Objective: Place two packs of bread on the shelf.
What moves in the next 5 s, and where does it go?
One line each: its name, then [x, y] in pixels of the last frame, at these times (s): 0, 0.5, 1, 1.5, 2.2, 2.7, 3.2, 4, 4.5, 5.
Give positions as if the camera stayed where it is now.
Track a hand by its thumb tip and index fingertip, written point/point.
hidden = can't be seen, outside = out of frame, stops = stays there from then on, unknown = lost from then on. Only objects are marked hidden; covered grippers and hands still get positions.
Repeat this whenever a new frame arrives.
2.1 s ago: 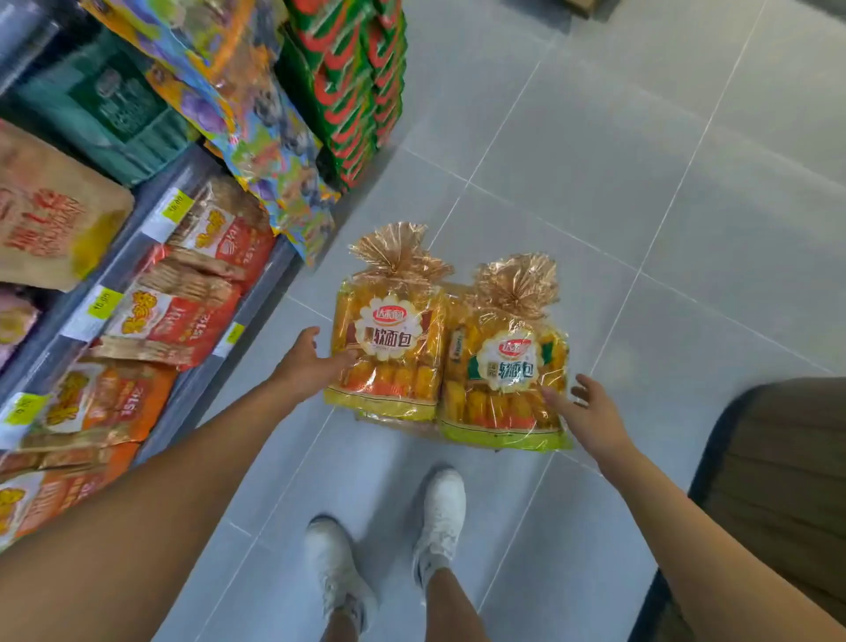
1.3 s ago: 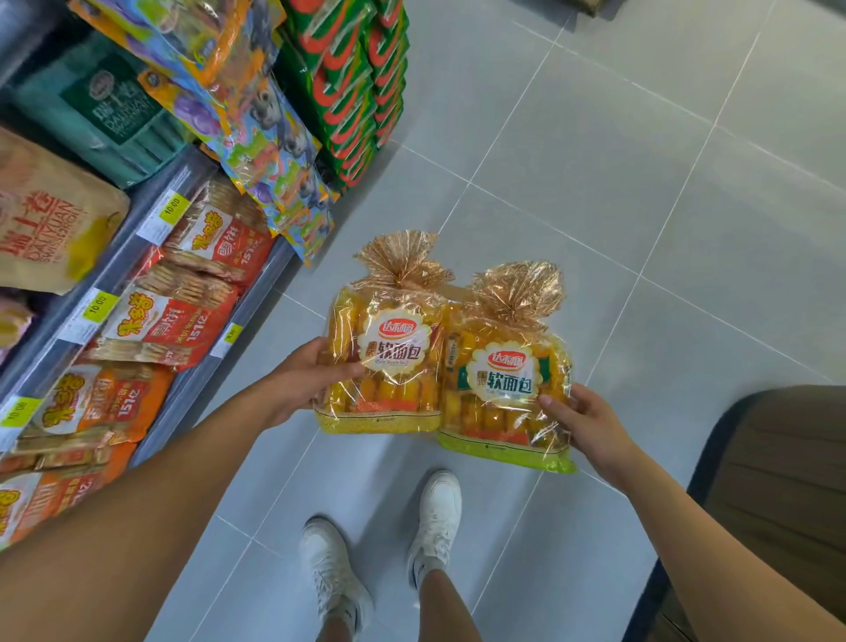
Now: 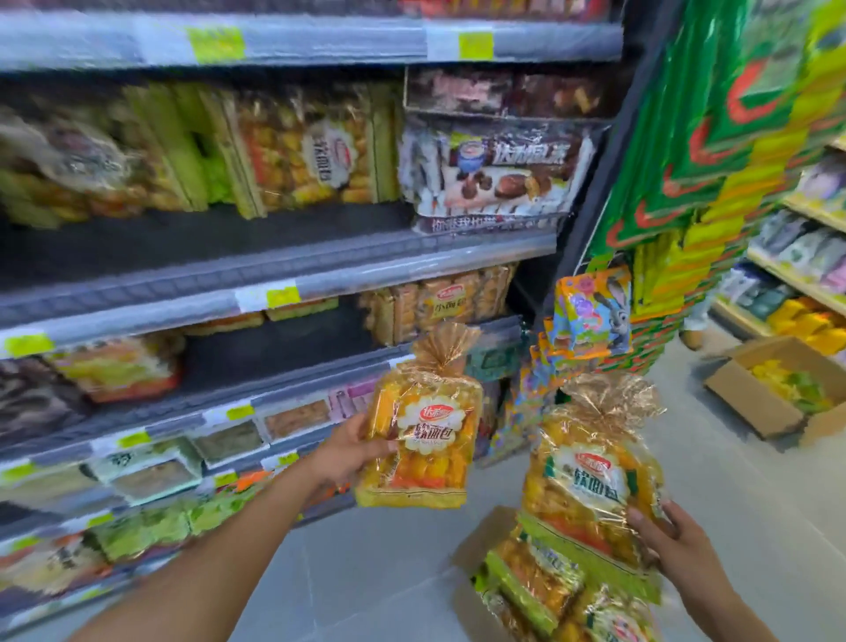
yellow-trimmed tied bread bag: [422, 434] [174, 460] [102, 472] [168, 460] [177, 440] [182, 441] [196, 450] [186, 444] [186, 434] [218, 394]
green-trimmed tied bread bag: [592, 495] [380, 449] [303, 419] [318, 405] [298, 336] [299, 299] [304, 295] [295, 304] [294, 314] [298, 312]
left hand: [398, 452]/[394, 421] [154, 480]/[157, 443] [91, 487]/[83, 455] [147, 483]/[138, 458] [158, 456]/[154, 432] [159, 465]/[162, 428] [173, 476]/[170, 437] [167, 471]/[161, 432] [165, 441]/[166, 423] [193, 393]/[204, 382]
right hand: [630, 511]/[657, 495] [398, 457]/[414, 442] [322, 420]/[335, 396] [340, 400]/[340, 386] [309, 331]/[318, 321] [320, 300]/[313, 297] [317, 300]/[328, 290] [300, 340]/[279, 298] [290, 336]/[273, 302] [252, 380]/[254, 363]

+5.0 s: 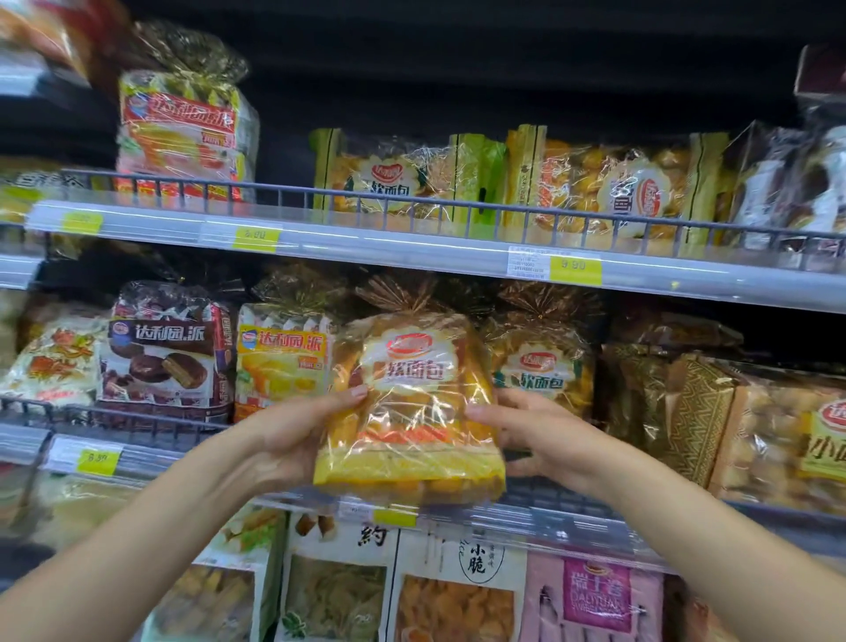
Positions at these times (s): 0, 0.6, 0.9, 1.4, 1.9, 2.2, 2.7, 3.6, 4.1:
yellow-trimmed tied bread bag: [411, 397] [412, 362] [416, 372] [413, 362] [411, 365] [424, 364] stops
left hand: [370, 396]/[382, 405] [372, 384]/[357, 350] [375, 416]/[373, 361] [370, 409]/[393, 353] [383, 399]/[394, 353] [491, 410]/[486, 362] outside unknown
right hand: [465, 411]/[465, 402] [454, 379]/[472, 357] [445, 419]/[472, 351] [448, 423]/[425, 365] [444, 416]/[430, 363] [535, 429]/[532, 396] outside unknown

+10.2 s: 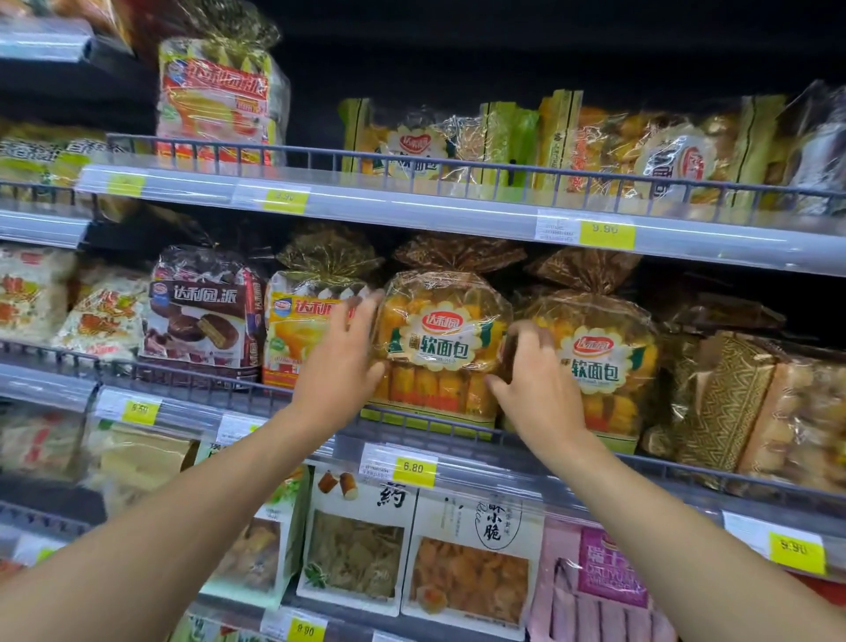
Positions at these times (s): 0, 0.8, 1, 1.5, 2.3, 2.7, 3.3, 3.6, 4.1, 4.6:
left hand: [386, 363]/[380, 291] [395, 395]/[417, 320] [395, 396]/[417, 321] [417, 373]/[431, 322] outside unknown
right hand: [486, 373]/[512, 327] [469, 401]/[455, 345] [471, 404]/[454, 346] [491, 392]/[490, 373] unknown

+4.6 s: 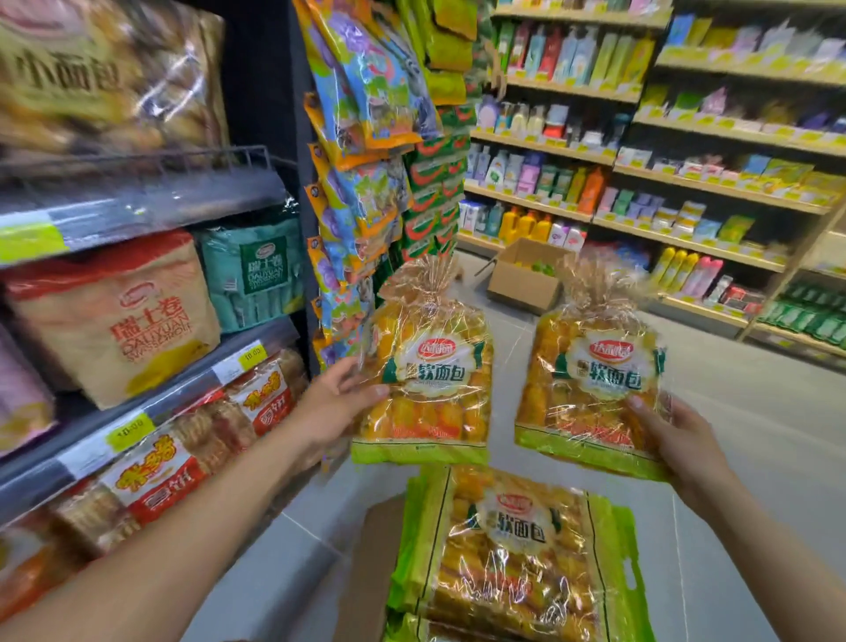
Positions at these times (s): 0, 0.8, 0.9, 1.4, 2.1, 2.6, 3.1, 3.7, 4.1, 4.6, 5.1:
green-trimmed tied bread bag: [427, 377] outside hidden hidden hidden hidden hidden hidden hidden hidden hidden
green-trimmed tied bread bag: [599, 384] [223, 155] [104, 134] outside outside outside outside outside outside stops
left hand: [390, 387]/[370, 351] outside unknown
right hand: [625, 397]/[621, 393] [277, 179]/[318, 169] [169, 159]/[219, 151] outside outside outside outside outside unknown

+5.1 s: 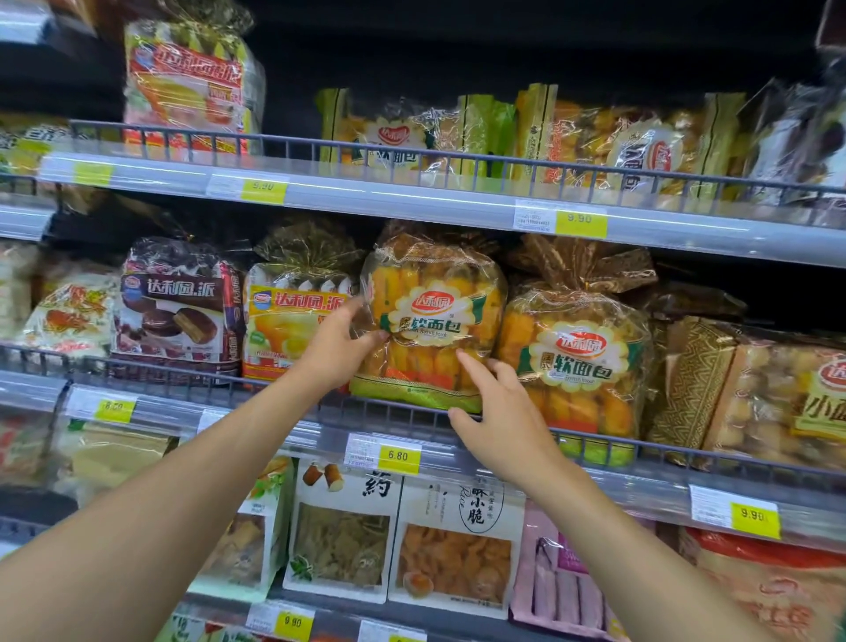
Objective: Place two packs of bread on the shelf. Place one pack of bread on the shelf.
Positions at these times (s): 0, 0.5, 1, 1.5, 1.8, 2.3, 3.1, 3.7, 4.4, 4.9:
green-trimmed tied bread bag: [428, 324] [425, 342] [428, 346] [422, 336] stops
left hand: [386, 329]/[380, 301] [384, 352]/[380, 332] [399, 357]/[358, 312] [568, 454]/[565, 392] [797, 573]/[786, 491] outside unknown
right hand: [452, 403]/[463, 343] [454, 405]/[458, 358] [464, 414]/[466, 370] [604, 471]/[597, 431] outside unknown

